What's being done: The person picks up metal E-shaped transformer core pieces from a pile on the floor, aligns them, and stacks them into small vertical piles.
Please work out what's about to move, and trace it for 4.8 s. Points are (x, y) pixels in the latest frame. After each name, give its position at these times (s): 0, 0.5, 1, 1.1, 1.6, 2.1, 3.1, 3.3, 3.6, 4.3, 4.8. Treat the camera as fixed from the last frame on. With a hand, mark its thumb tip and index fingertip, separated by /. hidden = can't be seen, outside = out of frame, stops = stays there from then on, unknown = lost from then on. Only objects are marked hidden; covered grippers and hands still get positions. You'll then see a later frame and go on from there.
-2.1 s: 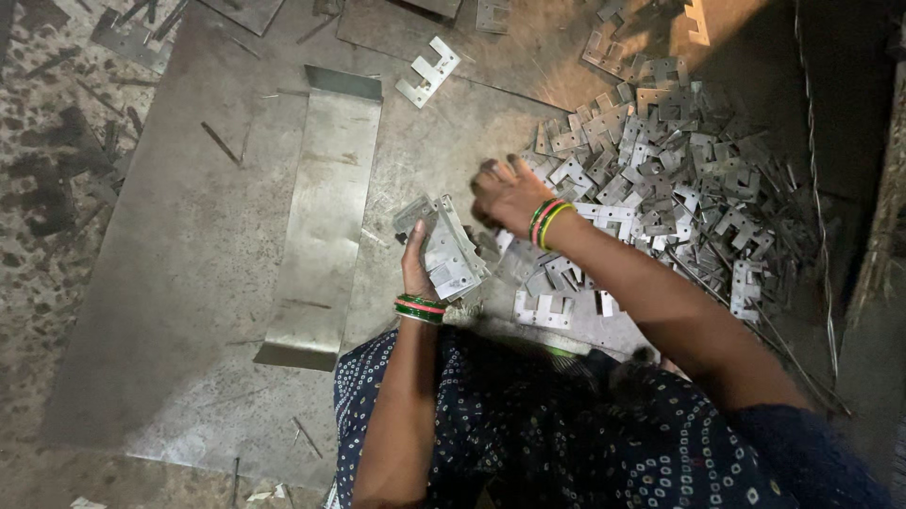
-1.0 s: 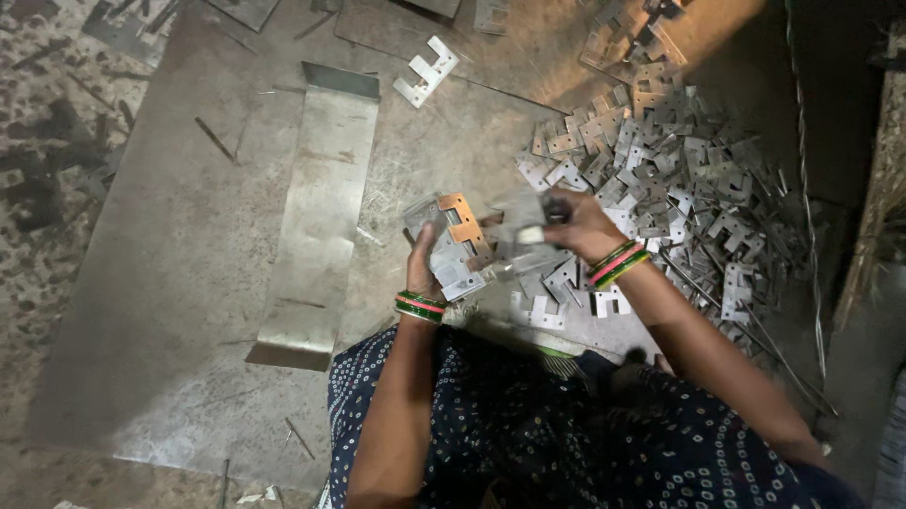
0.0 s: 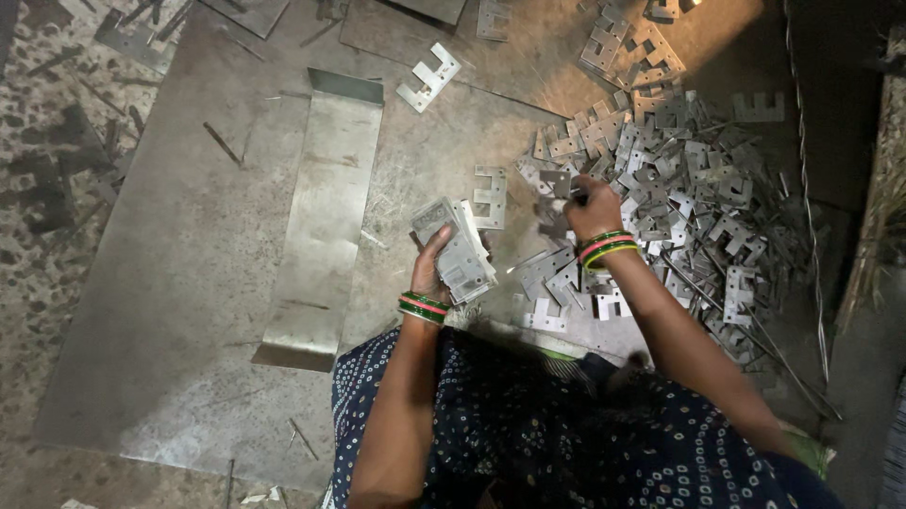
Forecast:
thick stack of E-shaped metal plates: (456, 250) (457, 259) (439, 260) (437, 259) (494, 199) (470, 198) (467, 197) (464, 197) (453, 191) (347, 169) (382, 76)
left hand: (445, 230)/(457, 221) (441, 234)/(459, 228) (433, 240)/(438, 232) (427, 237)/(435, 234) (471, 208)/(476, 184) (436, 156)/(454, 158) (460, 209)/(417, 149) (342, 273)/(279, 244) (275, 306)/(220, 310) (291, 304)/(272, 289) (284, 296)/(260, 280)
right hand: (568, 203)/(567, 190) (523, 236)/(503, 220) (495, 246)/(477, 220) (492, 261)/(483, 231) (487, 223)/(515, 149) (478, 224)/(486, 161) (488, 223)/(485, 166) (480, 221)/(474, 171) (462, 215)/(479, 176) (365, 189)/(347, 146) (440, 151)/(445, 101)

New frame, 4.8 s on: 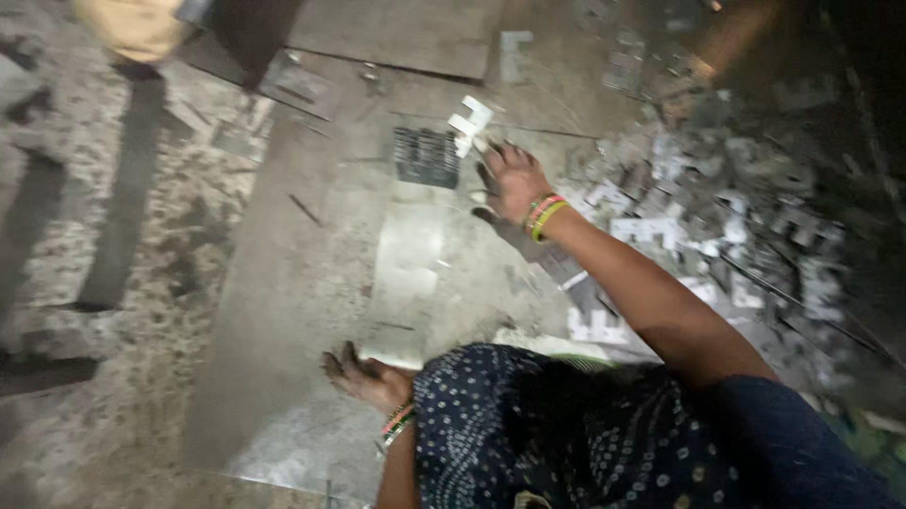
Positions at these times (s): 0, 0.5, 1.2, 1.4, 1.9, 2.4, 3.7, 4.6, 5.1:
thick stack of E-shaped metal plates: (426, 157) (426, 157) (433, 136) (436, 160) stops
left hand: (368, 356)/(347, 344) (371, 341)/(342, 333) (382, 342)/(360, 323) (386, 339)/(365, 323) (376, 328)/(331, 333) (561, 292)/(566, 285) (549, 270)/(564, 272) (578, 298)/(586, 279) (553, 281)/(584, 281)
right hand: (490, 203)/(488, 159) (559, 282)/(530, 260) (463, 165)/(445, 130) (470, 162)/(469, 117) (715, 228)/(732, 212) (679, 259)/(666, 244) (621, 299)/(635, 273) (697, 245)/(712, 226) (703, 261)/(711, 244)

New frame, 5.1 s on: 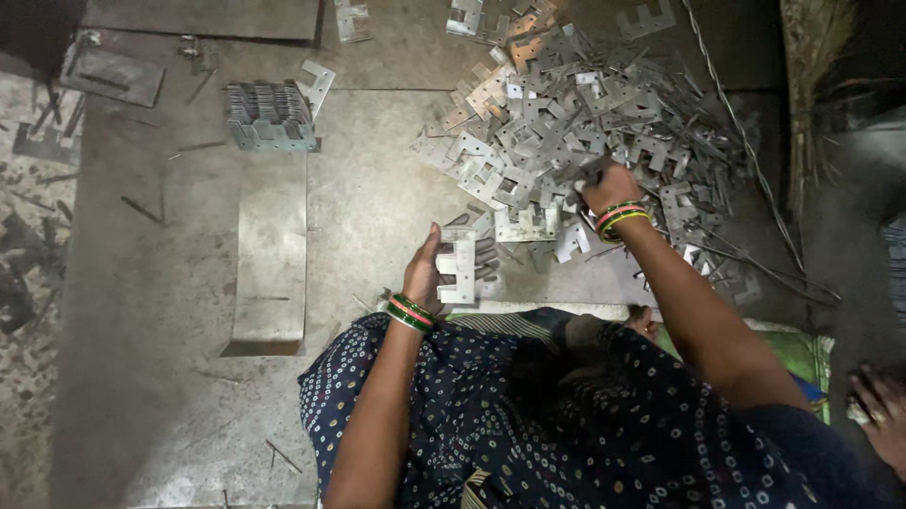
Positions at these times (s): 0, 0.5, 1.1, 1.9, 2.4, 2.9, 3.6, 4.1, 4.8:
loose bunch of E-shaped metal plates: (457, 266) (470, 257) (459, 255) (483, 259) (482, 264) (488, 264) (488, 264) (498, 269) (492, 264)
long thin metal rods: (729, 254) (729, 254) (729, 254) (729, 254) (729, 254) (818, 234) (786, 117) (781, 169) (781, 169)
left hand: (434, 224)/(468, 222) (474, 250)/(466, 227) (460, 224)/(466, 231) (462, 220)/(486, 231) (482, 231)/(493, 231) (487, 229)/(491, 227) (482, 228)/(491, 225) (497, 229)/(499, 227) (472, 223)/(500, 224)
right hand: (585, 188)/(591, 170) (559, 198)/(553, 176) (644, 212)/(647, 204) (564, 203)/(563, 187) (652, 231)/(658, 210) (700, 217)/(713, 196) (730, 176)/(755, 151) (609, 244)/(594, 226) (591, 214)/(583, 191)

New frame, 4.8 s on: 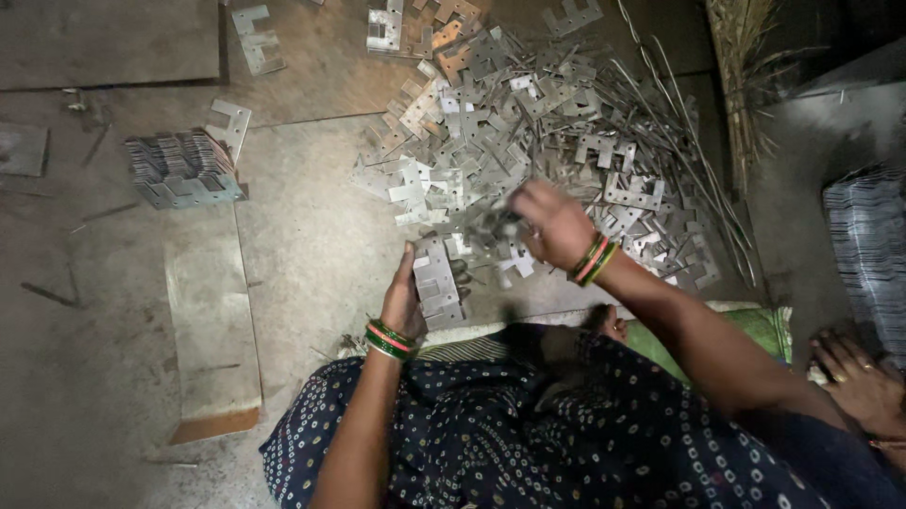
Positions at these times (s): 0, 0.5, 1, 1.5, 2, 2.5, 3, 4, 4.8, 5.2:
loose bunch of E-shaped metal plates: (435, 281) (434, 286) (429, 282) (440, 279) (450, 292) (449, 290) (439, 279) (454, 289) (464, 282) (460, 293)
left hand: (407, 245)/(437, 240) (404, 244)/(437, 242) (377, 247)/(424, 246) (401, 238)/(444, 239) (431, 247)/(456, 253) (443, 259)/(453, 253) (429, 252)/(438, 241) (433, 256)/(448, 252) (440, 254)/(457, 249) (430, 250)/(449, 251)
right hand: (524, 217)/(512, 195) (529, 226)/(521, 210) (500, 260)/(486, 241) (536, 274)/(526, 250) (522, 257)/(515, 243) (540, 255)/(530, 229) (556, 220)/(542, 213) (557, 216)/(536, 186) (556, 218)/(557, 198) (572, 210)/(554, 190)

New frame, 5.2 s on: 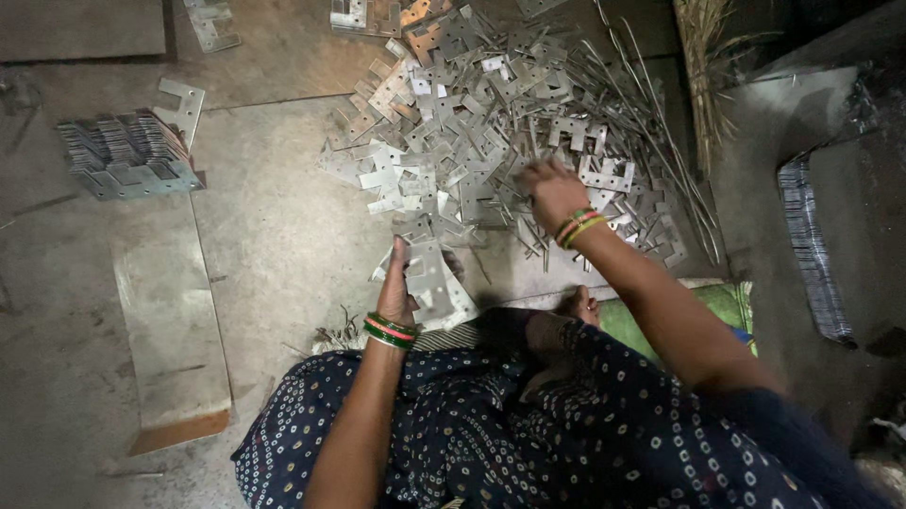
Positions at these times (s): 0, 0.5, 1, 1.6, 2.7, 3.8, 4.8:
loose bunch of E-shaped metal plates: (432, 286) (424, 281) (429, 284) (429, 271) (448, 265) (440, 259) (423, 252)
left hand: (399, 243)/(418, 243) (386, 241)/(411, 237) (424, 247)/(430, 245) (436, 247)/(434, 233) (435, 229)/(441, 227) (423, 227)/(429, 221) (430, 240)/(435, 232)
right hand: (542, 198)/(523, 178) (563, 190)/(545, 184) (549, 254)/(539, 227) (600, 192)/(601, 174) (650, 247)/(681, 241) (641, 229)/(638, 220) (592, 141)/(581, 115)

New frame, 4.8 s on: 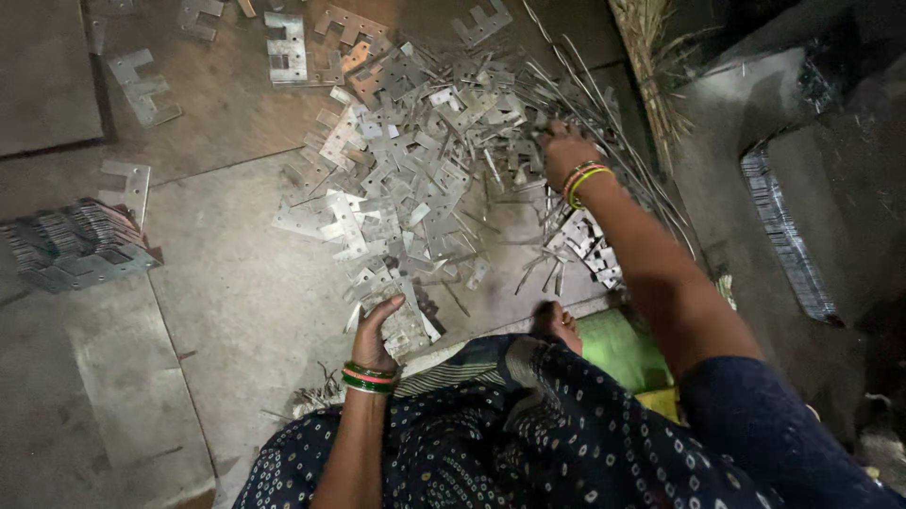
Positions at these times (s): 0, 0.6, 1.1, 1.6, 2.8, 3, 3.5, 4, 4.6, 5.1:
loose bunch of E-shaped metal plates: (396, 311) (407, 316) (398, 330) (386, 327) (364, 342) (354, 345) (347, 335) (354, 329) (369, 330) (380, 325)
left hand: (400, 299)/(406, 287) (397, 293)/(413, 283) (399, 315)/(408, 304) (364, 308)/(382, 295) (311, 328)/(346, 304) (297, 337)/(332, 313) (325, 331)/(339, 312) (340, 317)/(351, 300) (360, 316)/(359, 294) (349, 312)/(366, 299)
right hand: (553, 165)/(538, 141) (532, 247)/(528, 243) (433, 251)/(442, 223) (466, 242)/(469, 223) (422, 216)/(392, 188) (443, 228)/(414, 203) (496, 227)/(483, 207) (497, 256)/(473, 231) (496, 252)/(479, 240) (430, 261)/(423, 230)

